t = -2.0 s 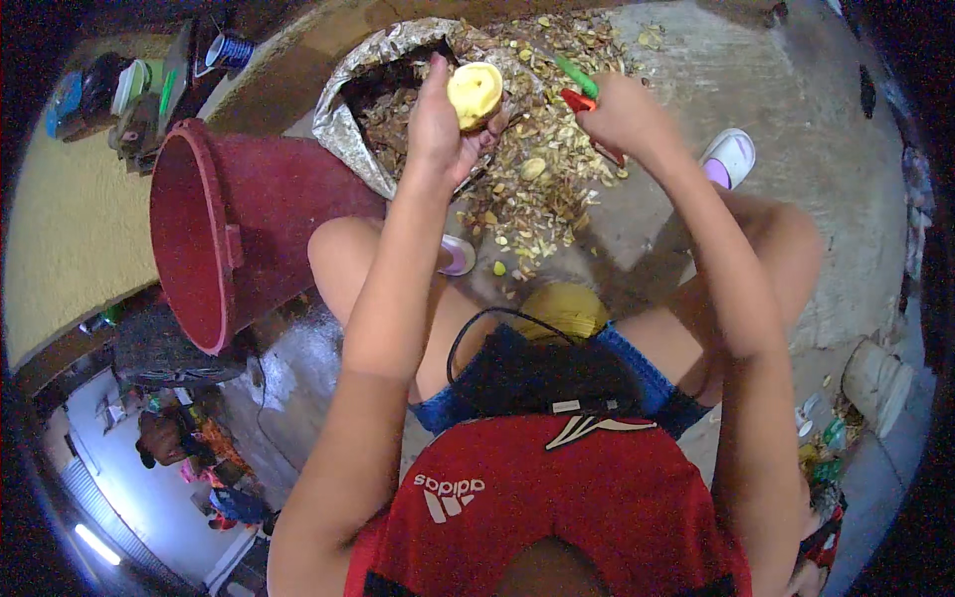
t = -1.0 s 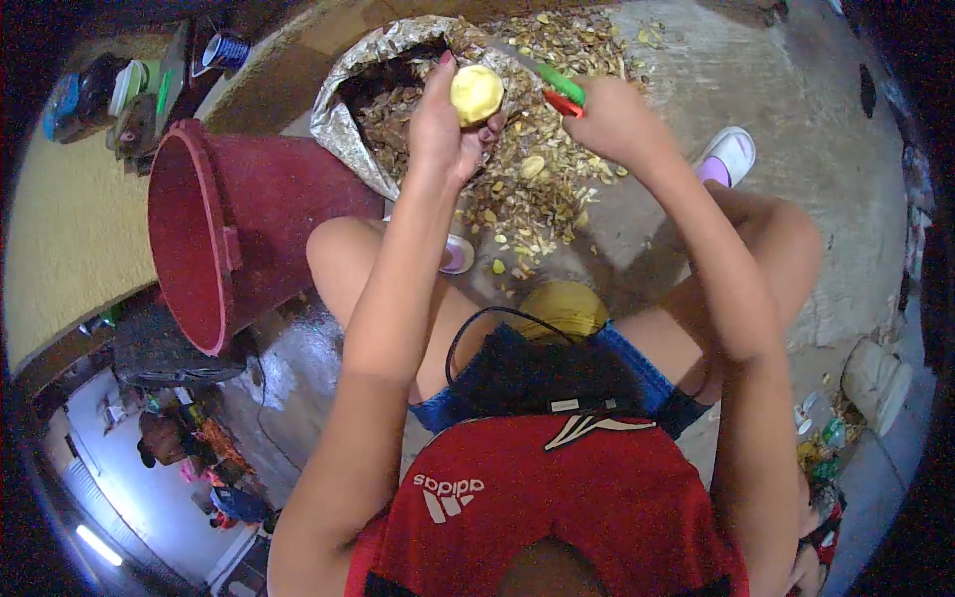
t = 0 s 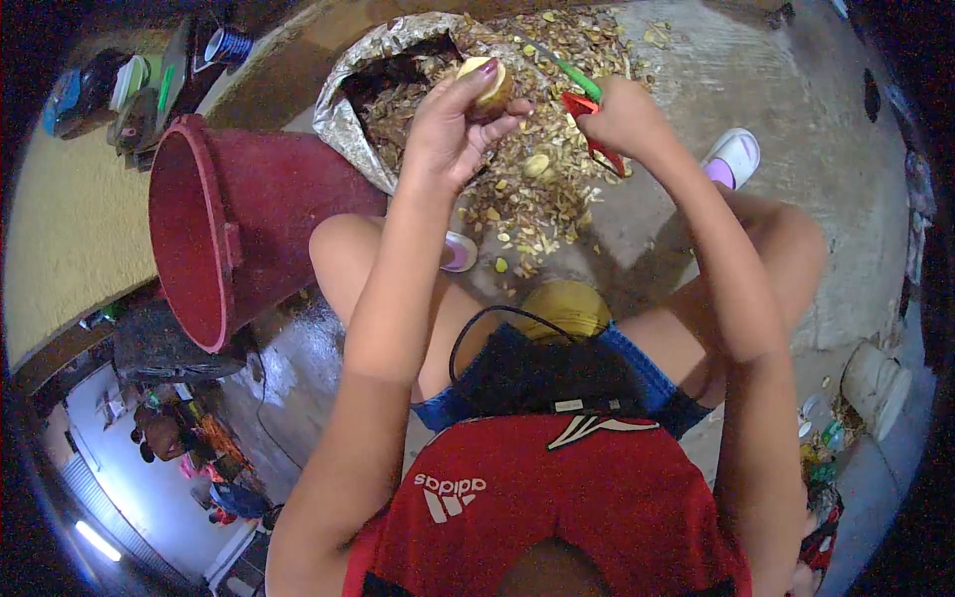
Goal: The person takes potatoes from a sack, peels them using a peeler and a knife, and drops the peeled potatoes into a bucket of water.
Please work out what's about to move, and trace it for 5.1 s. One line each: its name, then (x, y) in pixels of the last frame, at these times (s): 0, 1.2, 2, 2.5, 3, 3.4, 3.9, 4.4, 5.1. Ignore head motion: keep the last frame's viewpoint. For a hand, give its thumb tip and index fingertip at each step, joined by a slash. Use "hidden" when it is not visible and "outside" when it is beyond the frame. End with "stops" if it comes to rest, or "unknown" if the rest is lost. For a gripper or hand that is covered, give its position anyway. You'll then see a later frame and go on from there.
small partly peeled potato: (483, 85) (505, 86) (482, 78) (494, 84) (496, 97) (484, 82) (499, 80) (494, 71) (475, 71)
green-handled knife: (564, 67) (531, 105) (551, 77) (544, 88) (580, 52) (547, 67) (523, 96) (518, 89) (503, 87)
orange plastic peeler: (591, 128) (577, 132) (583, 139) (574, 119) (619, 86) (576, 104) (571, 128) (558, 106) (539, 76)
left hand: (477, 67)/(497, 72) (525, 113)/(512, 78) (514, 98)/(488, 58) (537, 112)/(507, 70) (523, 118)/(502, 79) (522, 111)/(495, 56) (524, 114)/(514, 78) (521, 108)/(506, 68) (492, 110)/(478, 59)
right hand: (591, 121)/(598, 113) (583, 131)/(577, 116) (581, 128)/(592, 116) (586, 125)/(590, 112) (626, 91)/(631, 80) (590, 116)/(591, 101) (582, 124)/(581, 110) (578, 111)/(581, 98) (563, 105)/(568, 89)

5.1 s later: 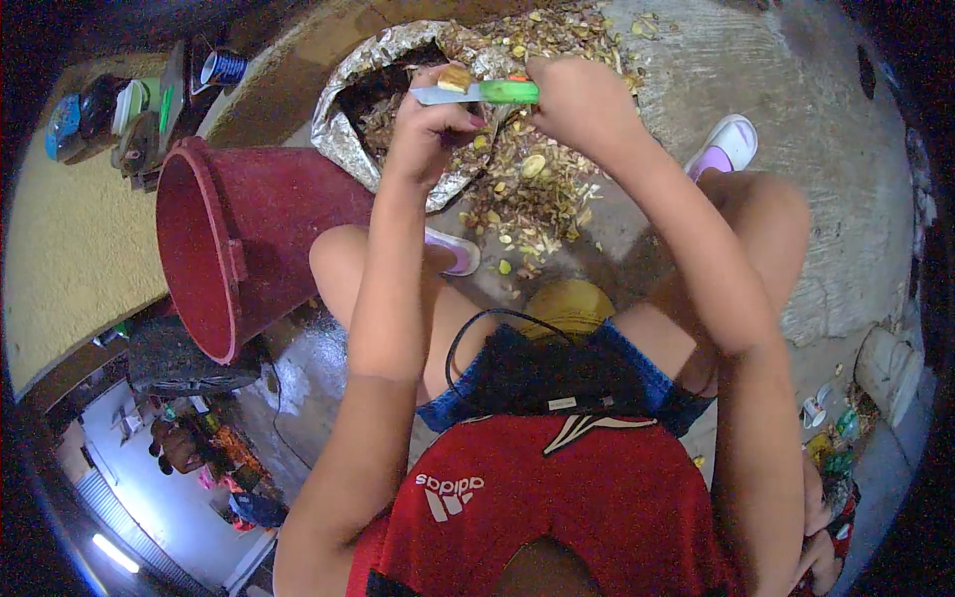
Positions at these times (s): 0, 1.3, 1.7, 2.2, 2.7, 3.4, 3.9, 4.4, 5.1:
small partly peeled potato: (452, 81) (504, 123) (512, 130) (533, 121) (538, 127) hidden hidden hidden hidden
green-handled knife: (483, 93) (592, 20) (609, 22) (636, 22) (591, 24) (613, 21) (605, 38) (599, 45) (572, 40)
orange plastic peeler: (518, 79) (539, 72) (554, 73) (572, 67) (563, 80) (568, 73) (574, 95) (579, 110) (551, 98)
left hand: (471, 117)/(456, 68) (525, 158)/(526, 107) (531, 163)/(536, 116) (538, 146)/(550, 144) (551, 139)/(559, 116) (508, 117)/(480, 96) (415, 150)/(406, 139) (431, 103)/(427, 104) (398, 77)/(395, 85)
right hand: (543, 106)/(548, 89) (552, 48)/(561, 40) (560, 53)/(574, 25) (588, 36)/(603, 10) (562, 59)/(578, 46) (581, 60)/(592, 58) (586, 78)/(591, 75) (587, 94)/(591, 88) (560, 80)/(565, 76)

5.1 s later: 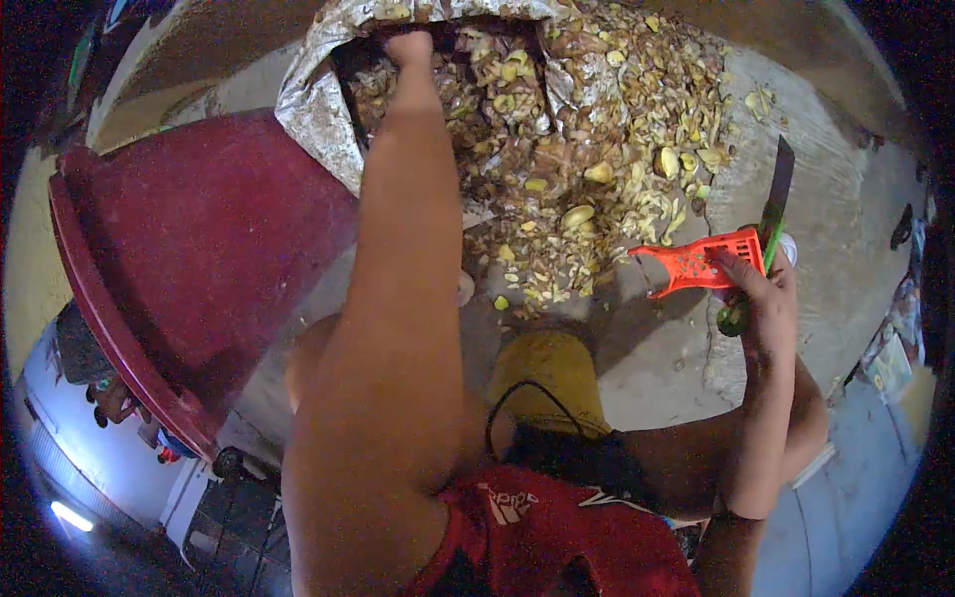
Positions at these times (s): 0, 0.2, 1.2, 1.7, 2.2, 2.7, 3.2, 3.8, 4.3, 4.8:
large brown potato: hidden hidden (419, 87) (557, 290) (597, 397) (607, 336) (672, 355) (688, 397) (680, 377) (681, 366)
green-handled knife: (774, 216) (774, 210) (763, 210) (783, 353) (747, 367) (679, 363) (702, 339) (729, 335) (695, 356) (679, 359)
orange plastic peeler: (703, 263) (701, 253) (677, 276) (700, 368) (680, 383) (667, 386) (693, 361) (697, 365) (685, 377) (677, 384)
left hand: (424, 19)/(415, 26) (433, 19)/(427, 25) (400, 53)/(421, 58) (553, 270)/(585, 253) (594, 406)/(625, 370) (592, 333)/(634, 282) (651, 346)/(703, 321) (682, 433)/(718, 348) (679, 422)/(703, 333) (675, 407)/(691, 327)
right hand: (730, 256)/(732, 244) (729, 245)/(731, 238) (708, 262)/(710, 247) (726, 375)/(728, 366) (703, 394)/(719, 359) (678, 390)/(692, 369) (709, 366)/(721, 350) (719, 370)/(734, 348) (700, 383)/(712, 367) (689, 378)/(700, 369)

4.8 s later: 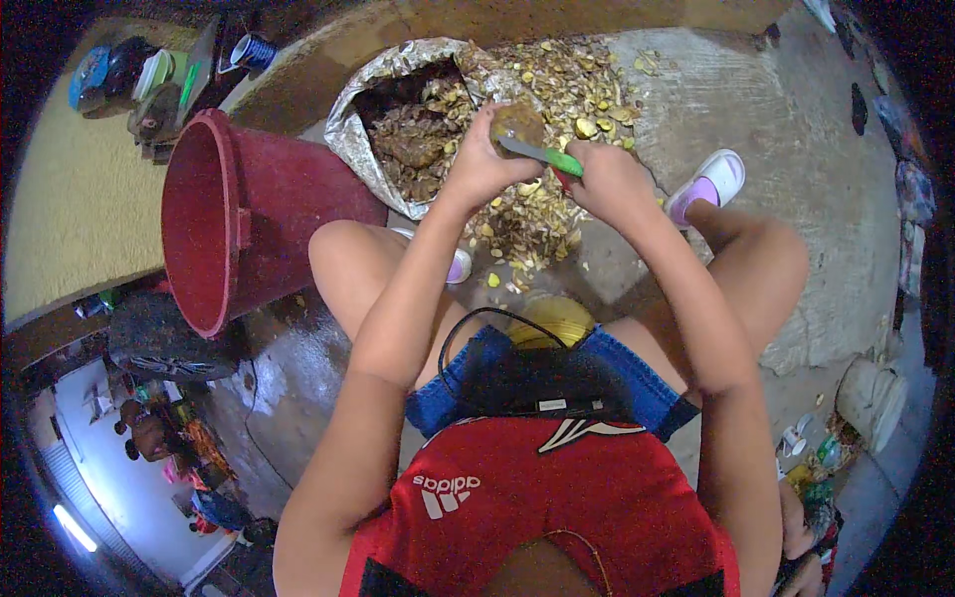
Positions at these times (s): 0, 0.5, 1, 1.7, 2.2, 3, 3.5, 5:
large brown potato: (518, 130) (518, 135) (514, 135) (514, 138) (516, 147) (523, 156) (505, 149) (508, 144)
green-handled knife: (546, 155) (540, 155) (539, 145) (544, 143) (545, 155) (549, 162) (552, 174) (597, 88)
orange plastic peeler: (569, 185) hidden hidden hidden (553, 219) (572, 208) (559, 231) (555, 131)
left hand: (542, 166)/(513, 110) (544, 170)/(511, 115) (541, 166)/(503, 116) (541, 170)/(509, 127) (533, 175)/(498, 132) (538, 181)/(515, 139) (527, 179)/(496, 132) (485, 116)/(498, 118)
right hand: (571, 173)/(580, 167) (568, 169)/(575, 161) (574, 166)/(572, 155) (575, 166)/(580, 153) (556, 192)/(571, 184) (569, 192)/(578, 187) (561, 209)/(575, 201) (568, 121)/(583, 105)

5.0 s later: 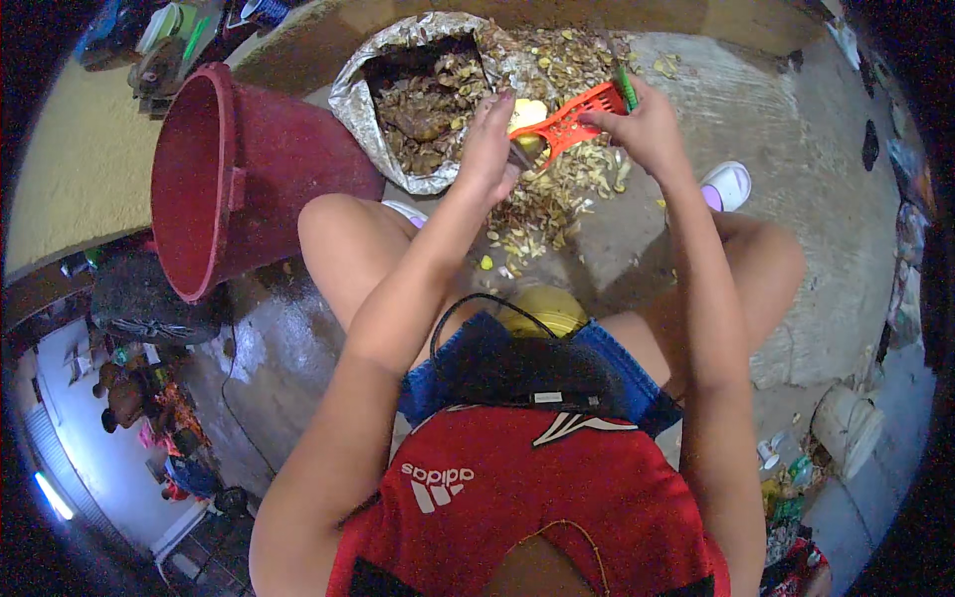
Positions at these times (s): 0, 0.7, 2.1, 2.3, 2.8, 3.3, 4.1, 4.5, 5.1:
large brown potato: (525, 127) (494, 130) (507, 140) (508, 145) (508, 144) (530, 138) (541, 121) (529, 125) (538, 144)
green-handled knife: (624, 84) (671, 72) (599, 91) (639, 79) (653, 78) (648, 52) (652, 89) (660, 77) (631, 135)
orange plastic peeler: (575, 119) (616, 100) (559, 137) (591, 110) (607, 112) (591, 102) (589, 80) (630, 70) (586, 94)
left hand: (506, 95)/(518, 99) (473, 99)/(491, 105) (490, 114)/(512, 118) (500, 112)/(516, 118) (501, 118)/(520, 126) (525, 92)/(537, 106) (557, 121)/(548, 102) (508, 91)/(543, 100) (516, 112)/(543, 116)
right hand: (590, 112)/(606, 98) (629, 98)/(649, 96) (571, 129)/(593, 111) (605, 104)/(626, 91) (618, 106)/(635, 91) (606, 98)/(621, 79) (650, 47)/(633, 52) (647, 50)/(637, 61) (584, 85)/(590, 73)

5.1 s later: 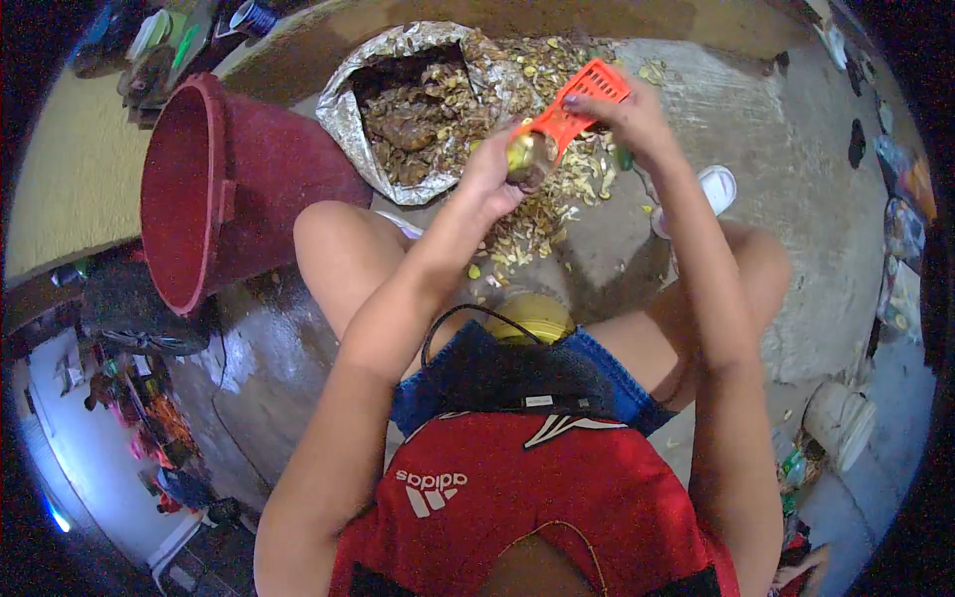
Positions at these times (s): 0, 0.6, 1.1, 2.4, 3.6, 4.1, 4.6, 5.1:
large brown potato: (528, 155) (533, 141) (531, 143) (540, 160) (522, 145) (528, 155) (532, 151) (524, 136)
green-handled knife: (621, 146) (651, 86) (661, 88) (659, 104) (652, 110) (606, 97) (627, 127) (648, 63)
orange plastic peeler: (576, 106) (617, 77) (632, 77) (631, 82) (617, 76) (577, 106) (587, 103) (619, 82)
left hand: (506, 123)/(533, 127) (561, 161)/(549, 131) (560, 173)/(550, 128) (550, 188)/(554, 143) (500, 106)/(538, 123) (510, 107)/(550, 124) (559, 193)/(544, 133) (549, 163)/(537, 126)
right hand: (575, 97)/(580, 84) (622, 64)/(629, 58) (632, 67)/(634, 64) (625, 70)/(628, 71) (618, 66)/(621, 63) (571, 101)/(578, 93) (585, 89)/(589, 84) (613, 73)/(622, 67)

